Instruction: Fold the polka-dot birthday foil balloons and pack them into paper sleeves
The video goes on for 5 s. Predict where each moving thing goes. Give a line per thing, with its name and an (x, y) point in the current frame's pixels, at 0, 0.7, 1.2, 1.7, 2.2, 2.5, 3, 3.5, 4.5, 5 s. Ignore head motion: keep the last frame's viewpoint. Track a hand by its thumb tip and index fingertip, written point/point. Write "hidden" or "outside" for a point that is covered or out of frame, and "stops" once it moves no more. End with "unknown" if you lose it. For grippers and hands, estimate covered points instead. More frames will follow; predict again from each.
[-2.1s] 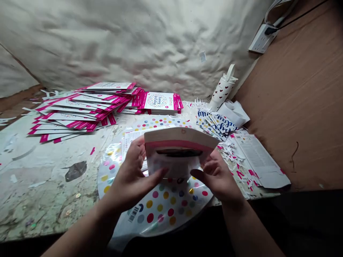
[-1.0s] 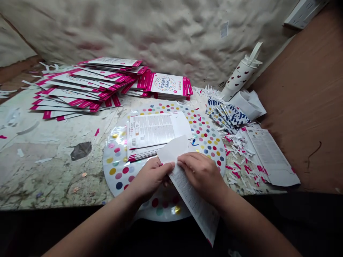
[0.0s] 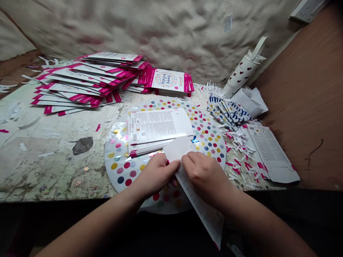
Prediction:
white and pink paper sleeve: (196, 196) (200, 147) (182, 149) (184, 139) (181, 143) (181, 141) (210, 151) (120, 45) (111, 52) (111, 52)
white and pink paper sleeve: (161, 125) (161, 125) (161, 125) (161, 125) (161, 125) (161, 125) (161, 125) (161, 125) (163, 143) (156, 147)
folded polka-dot foil balloon: hidden hidden hidden hidden hidden hidden hidden (226, 104) (226, 108) (200, 152)
left hand: (182, 163)/(178, 179) (169, 158)/(178, 138) (175, 182)/(177, 180) (169, 157)/(173, 157) (173, 159)/(171, 160) (173, 160)/(171, 171) (171, 156)/(176, 123) (103, 38)/(110, 40) (173, 171)/(178, 155) (194, 155)/(195, 156)
right hand: (190, 163)/(186, 169) (212, 163)/(204, 147) (198, 180)/(189, 175) (194, 168)/(183, 158) (185, 173)/(178, 165) (179, 169)/(180, 162) (221, 155)/(224, 137) (216, 132)/(216, 127) (235, 116)/(232, 112) (207, 149)/(205, 139)

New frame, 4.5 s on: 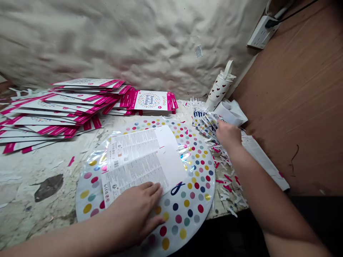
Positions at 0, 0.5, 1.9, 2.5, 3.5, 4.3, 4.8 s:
white and pink paper sleeve: (142, 177) (135, 182) (149, 204) (176, 163) (181, 221) (178, 203) (177, 206)
folded polka-dot foil balloon: (210, 124) (184, 180) (178, 159) (174, 172) hidden hidden hidden
left hand: (158, 205)/(165, 182) (177, 185)/(180, 184) (172, 178)/(173, 173) (163, 191)/(154, 154) (171, 194)/(164, 205) (163, 188)/(159, 195) (160, 190)/(157, 200)
right hand: (218, 132)/(216, 128) (192, 175)/(191, 161) (177, 173)/(177, 172) (186, 188)/(190, 163) (174, 189)/(171, 192) (210, 172)/(207, 166) (214, 171)/(208, 170)

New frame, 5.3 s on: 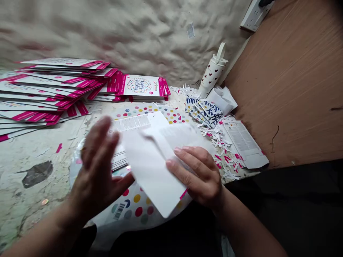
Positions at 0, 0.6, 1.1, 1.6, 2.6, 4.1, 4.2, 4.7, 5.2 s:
white and pink paper sleeve: (166, 164) (163, 153) (156, 146) (161, 142) (162, 146) (69, 62) stops
white and pink paper sleeve: (134, 125) (134, 125) (134, 125) (134, 125) (134, 125) (135, 155) (141, 164) (139, 210) (147, 205)
folded polka-dot foil balloon: hidden hidden hidden hidden (200, 114) (202, 105) (190, 112) (181, 165) (187, 160)
right hand: (182, 172)/(169, 160) (175, 183)/(173, 183) (172, 167)/(168, 162) (166, 171)/(159, 162) (190, 165)/(194, 158) (209, 112)/(207, 110) (197, 122)/(194, 117) (190, 155)/(185, 150) (192, 156)/(193, 156)

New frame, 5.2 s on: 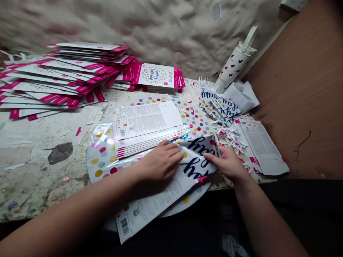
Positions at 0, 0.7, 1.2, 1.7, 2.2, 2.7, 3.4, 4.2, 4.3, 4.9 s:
white and pink paper sleeve: (155, 196) (159, 188) (186, 139) (182, 151) (181, 177) (181, 180) (184, 164) (180, 142) (179, 143) (179, 147)
folded polka-dot foil balloon: (198, 157) (187, 154) (190, 139) hidden hidden hidden hidden hidden hidden hidden
left hand: (176, 166)/(177, 165) (172, 160)/(175, 158) (167, 144)/(171, 138) (164, 161)/(164, 138) (171, 163)/(167, 175) (172, 166)/(167, 178) (159, 163)/(156, 135) (167, 161)/(160, 158) (165, 160)/(161, 158) (167, 159)/(165, 159)
right hand: (205, 153)/(205, 153) (187, 150)/(187, 152) (202, 157)/(202, 135) (207, 151)/(210, 141) (177, 161)/(171, 162) (176, 161)/(173, 166) (202, 172)/(189, 157) (185, 167)/(184, 164) (186, 169)/(180, 164) (178, 178)/(168, 168)

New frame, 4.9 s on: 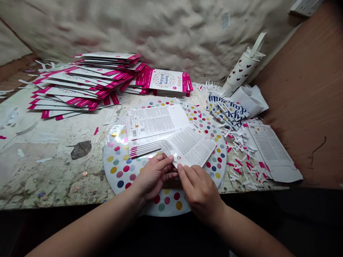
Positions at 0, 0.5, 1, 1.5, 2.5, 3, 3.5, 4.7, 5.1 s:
white and pink paper sleeve: (189, 148) (187, 148) (207, 126) (104, 48) (102, 52) stops
white and pink paper sleeve: (157, 121) (157, 121) (157, 121) (157, 121) (157, 121) (172, 186) (172, 190) (200, 133) (193, 145)
folded polka-dot foil balloon: hidden hidden hidden (228, 107) (187, 143) (215, 148) (217, 154) (204, 137) hidden
left hand: (176, 159)/(175, 159) (174, 154)/(172, 160) (165, 131)/(174, 117) (135, 72)/(132, 59) (182, 147)/(184, 149) (189, 162)/(189, 160) (191, 167)/(194, 162) (187, 145)/(187, 121) (185, 155)/(186, 140)
right hand: (188, 177)/(178, 168) (195, 166)/(201, 171) (229, 133)/(233, 119) (220, 125)/(218, 123) (190, 161)/(188, 149) (221, 144)/(218, 141) (224, 150)/(222, 148) (218, 155)/(216, 141) (221, 145)/(221, 131)

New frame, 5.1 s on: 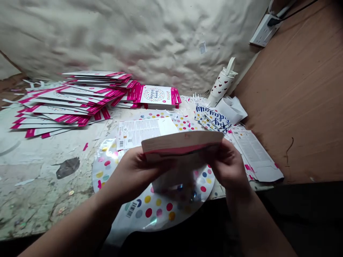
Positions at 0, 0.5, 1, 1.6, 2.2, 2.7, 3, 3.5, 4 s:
white and pink paper sleeve: (182, 153) (182, 190) (184, 191) (180, 176) (187, 183) (208, 144) (193, 151) (167, 162) (165, 156)
left hand: (172, 163)/(172, 150) (171, 170)/(166, 180) (173, 170)/(169, 181) (174, 167)/(171, 180) (177, 169)/(174, 182) (169, 164)/(164, 136) (170, 168)/(167, 142) (157, 199)/(165, 190) (156, 180)/(159, 181)
right hand: (202, 152)/(202, 139) (174, 167)/(169, 169) (176, 169)/(174, 175) (181, 164)/(177, 160) (198, 152)/(195, 154) (208, 171)/(207, 154) (202, 160)/(203, 151) (183, 192)/(175, 187) (179, 183)/(169, 177)

